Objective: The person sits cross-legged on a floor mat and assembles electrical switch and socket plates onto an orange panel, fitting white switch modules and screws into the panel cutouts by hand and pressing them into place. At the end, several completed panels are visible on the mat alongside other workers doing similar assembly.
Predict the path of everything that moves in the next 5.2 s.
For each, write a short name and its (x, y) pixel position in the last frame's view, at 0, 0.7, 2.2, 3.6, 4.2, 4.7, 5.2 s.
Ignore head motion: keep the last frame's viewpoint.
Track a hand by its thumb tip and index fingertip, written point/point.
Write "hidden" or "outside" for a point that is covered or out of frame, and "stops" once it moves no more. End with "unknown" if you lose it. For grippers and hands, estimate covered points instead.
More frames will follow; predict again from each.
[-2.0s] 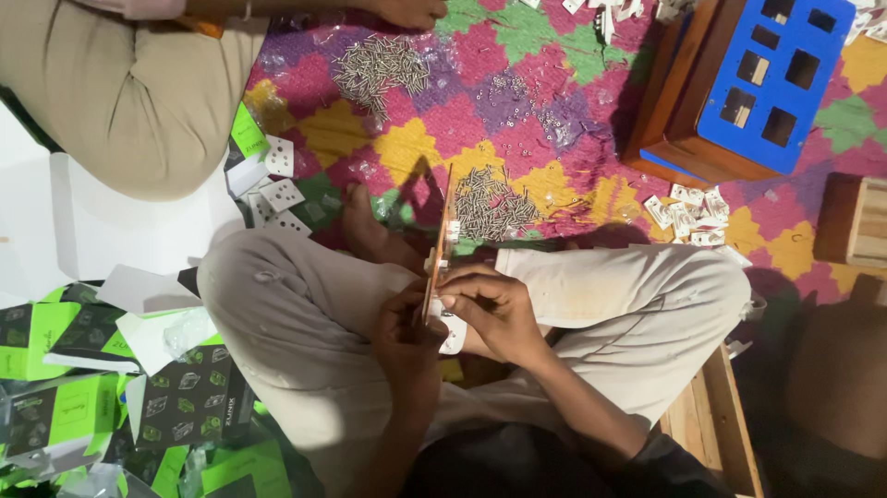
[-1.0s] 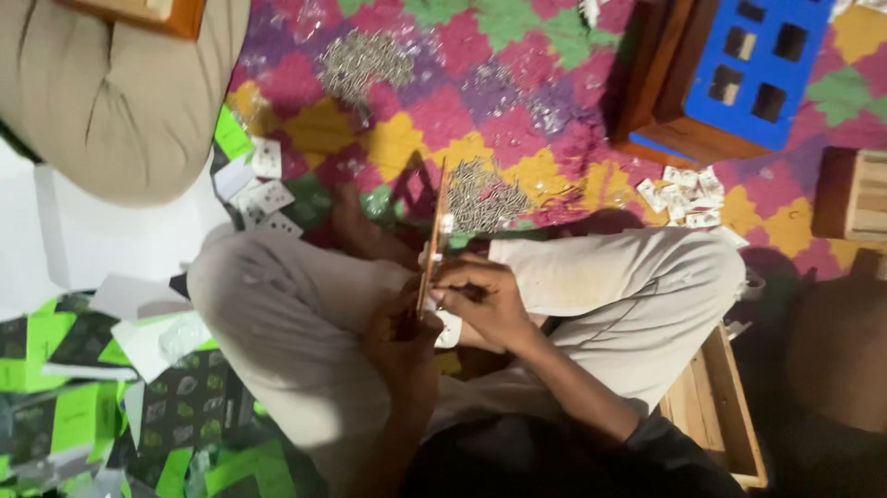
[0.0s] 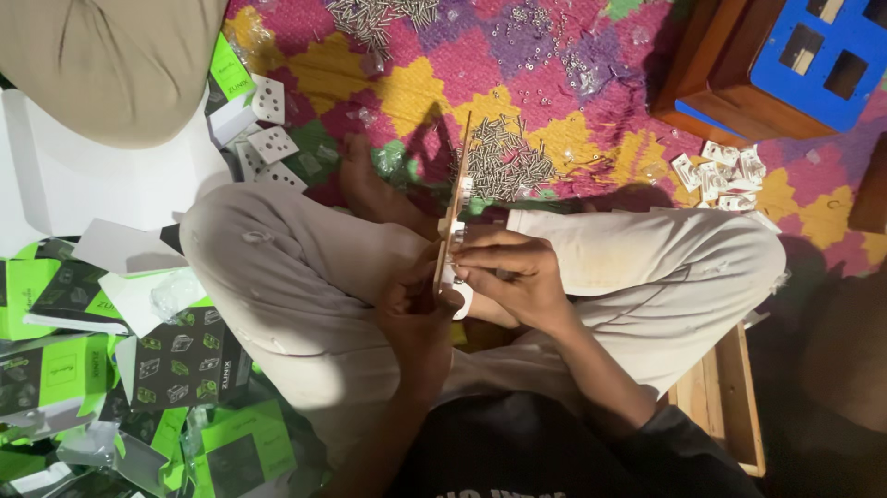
orange switch panel: (453, 208) (458, 212) (458, 210) (459, 210) (461, 213) (443, 219) (436, 219)
left hand: (455, 285)/(442, 262) (464, 291)/(442, 261) (468, 295)/(445, 262) (466, 288)/(441, 260) (466, 293)/(443, 260) (429, 274)/(411, 256) (406, 274)/(405, 255)
right hand: (463, 273)/(458, 260) (461, 271)/(463, 262) (466, 274)/(468, 263) (469, 272)/(468, 260) (466, 273)/(467, 260) (534, 185)/(526, 182) (534, 88)/(541, 89)

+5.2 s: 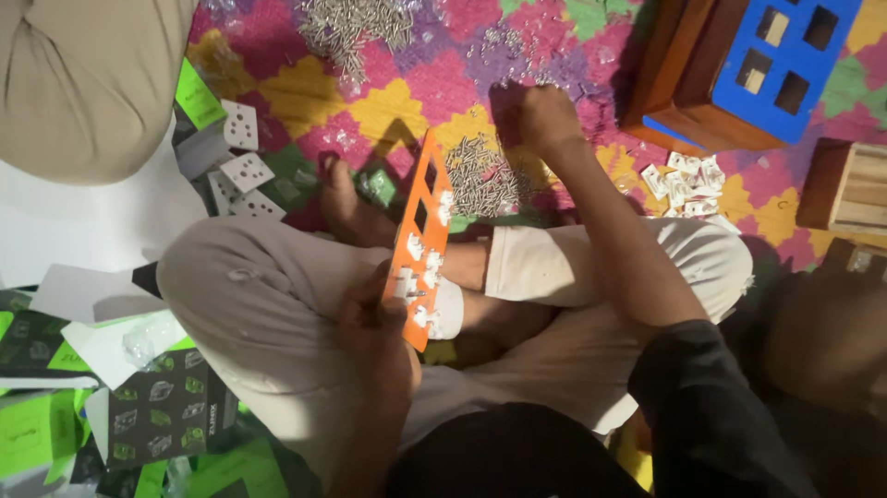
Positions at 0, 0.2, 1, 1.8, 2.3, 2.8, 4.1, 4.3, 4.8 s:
orange switch panel: (421, 238) (437, 235) (447, 226) (458, 224) (459, 225) (454, 225) (479, 299) (476, 273) (468, 289)
left hand: (395, 297)/(391, 275) (430, 302)/(412, 279) (453, 310)/(428, 277) (465, 307)/(435, 277) (472, 304)/(448, 274) (464, 306)/(437, 274) (465, 378)/(487, 351) (436, 347)/(469, 324) (454, 341)/(480, 270)
right hand: (506, 103)/(513, 104) (504, 110)/(519, 102) (459, 285)/(457, 276) (468, 253)/(461, 258) (463, 274)/(459, 267) (456, 274)/(457, 269) (513, 235)/(530, 216) (537, 216)/(532, 207) (547, 273)/(559, 259)

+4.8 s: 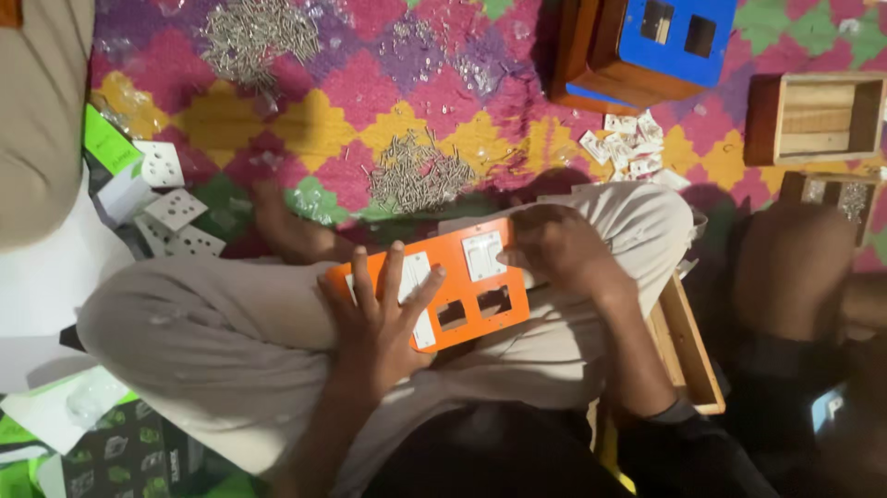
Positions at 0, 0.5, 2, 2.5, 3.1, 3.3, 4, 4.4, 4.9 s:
orange switch panel: (432, 286) (445, 293) (431, 282) (409, 284) (434, 288) (433, 286) (439, 284) stops
small metal screw: hidden hidden hidden hidden hidden hidden (486, 278) (462, 299) (462, 296)
left hand: (428, 341)/(437, 266) (460, 344)/(450, 273) (459, 356)/(439, 277) (440, 343)/(427, 301) (451, 339)/(435, 303) (450, 340)/(435, 305) (454, 338)/(438, 304) (464, 335)/(445, 299) (458, 331)/(441, 298)
right hand: (508, 257)/(519, 241) (454, 180)/(462, 138) (469, 320)/(472, 304) (491, 257)/(498, 260) (440, 184)/(434, 178) (439, 176)/(434, 167) (491, 286)/(492, 274) (477, 307)/(472, 294) (462, 320)/(462, 301)

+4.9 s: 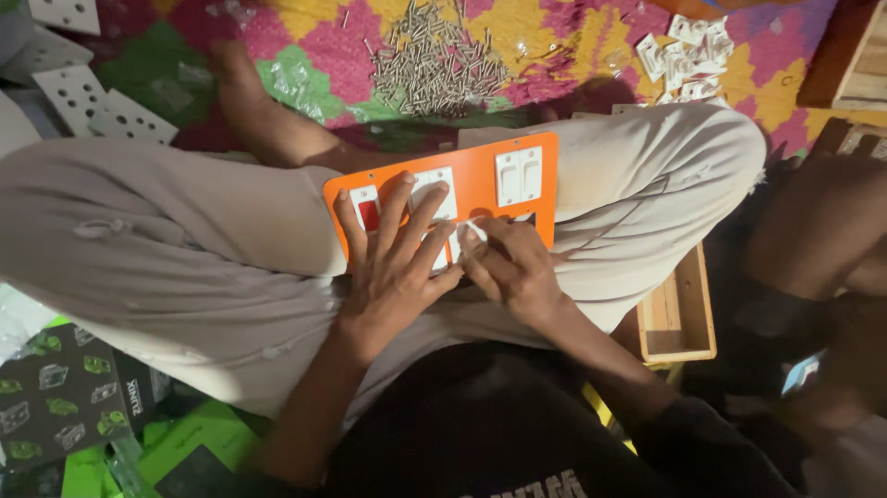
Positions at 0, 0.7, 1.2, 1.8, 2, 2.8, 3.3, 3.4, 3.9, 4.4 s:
orange switch panel: (443, 208) (449, 212) (447, 214) (463, 210) (309, 149) (384, 167) (408, 164) (413, 163) (421, 156) (409, 166)
white socket module: (468, 239) (472, 249) (473, 250) (468, 256) (325, 212) (368, 185) (392, 181) (397, 179) (401, 173) (391, 182)
left hand: (457, 264)/(443, 226) (461, 264)/(447, 230) (440, 253)/(472, 219) (439, 272)/(445, 231) (344, 250)/(333, 211) (367, 236)/(376, 195) (388, 230)/(400, 196) (390, 230)/(402, 197) (397, 225)/(407, 191) (387, 230)/(400, 194)
right hand: (464, 253)/(468, 232) (473, 239)/(480, 229) (492, 218)/(487, 200) (458, 67)/(452, 49) outside (458, 131)/(452, 126) (425, 173)/(421, 169) (427, 173)/(421, 167) (427, 180)/(423, 162) (418, 189)/(416, 168)

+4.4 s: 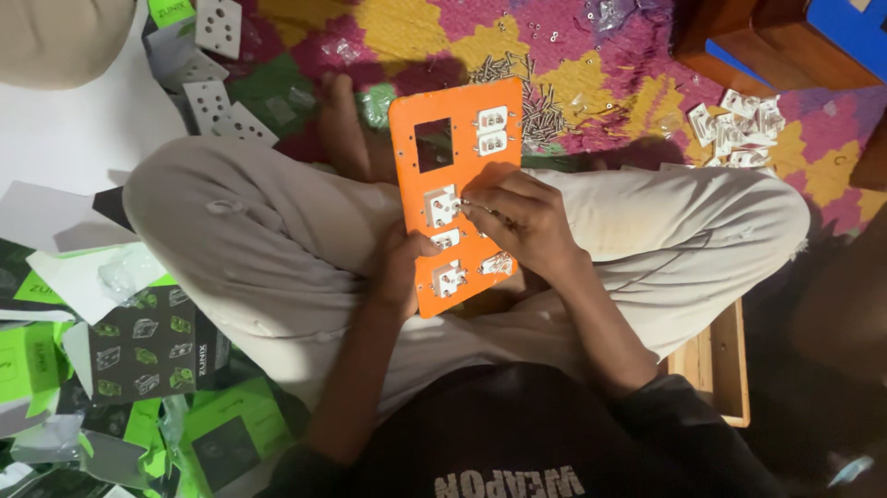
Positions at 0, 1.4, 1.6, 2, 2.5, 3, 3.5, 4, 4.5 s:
orange switch panel: (460, 194) (442, 193) (445, 192) (454, 192) (453, 193) (451, 192) (448, 195) (392, 186) (338, 168)
white socket module: (442, 206) (428, 206) (431, 206) (437, 206) (437, 208) (435, 208) (430, 208) (352, 187) (354, 234)
left hand: (432, 249)/(448, 218) (419, 251)/(436, 218) (422, 250)/(440, 214) (427, 249)/(448, 212) (427, 250)/(444, 217) (424, 247)/(443, 214) (419, 249)/(433, 213) (360, 232)/(374, 192) (359, 286)/(336, 230)
right hand: (468, 214)/(469, 195) (457, 209)/(465, 195) (462, 209)/(466, 194) (467, 210)/(466, 195) (462, 215)/(469, 202) (473, 222)/(477, 204) (473, 219)/(479, 205) (500, 126)/(494, 104) (506, 99)/(501, 91)

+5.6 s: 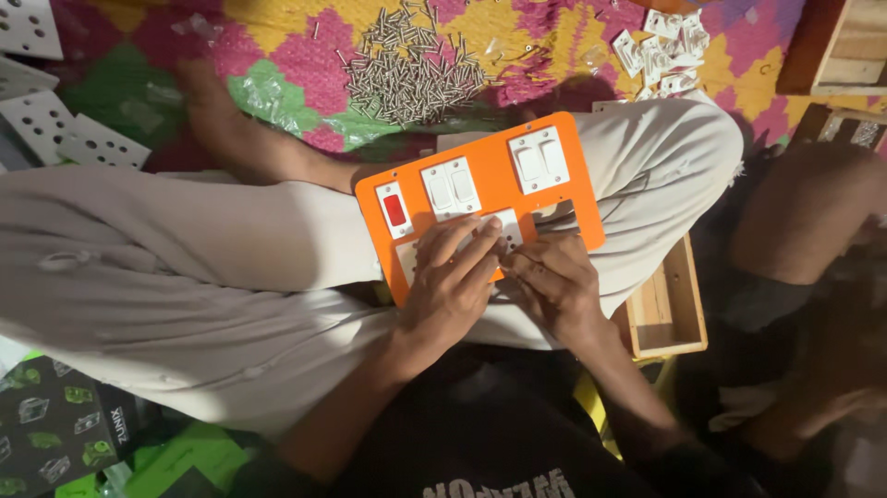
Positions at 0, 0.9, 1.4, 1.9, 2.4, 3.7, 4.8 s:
orange switch panel: (478, 214) (480, 199) (310, 196) (368, 181) (379, 177) stops
white socket module: (503, 235) (501, 230) (308, 203) (360, 180) (379, 181) stops
left hand: (490, 269)/(495, 249) (491, 266)/(500, 252) (325, 258)/(291, 220) (370, 237)/(348, 187) (387, 236)/(361, 186) (393, 234)/(368, 183) (396, 230)/(372, 180)
right hand: (501, 275)/(506, 256) (542, 249)/(558, 235) outside (473, 0)/outside (423, 190)/(418, 179) (395, 191)/(388, 175) (397, 194)/(391, 176)

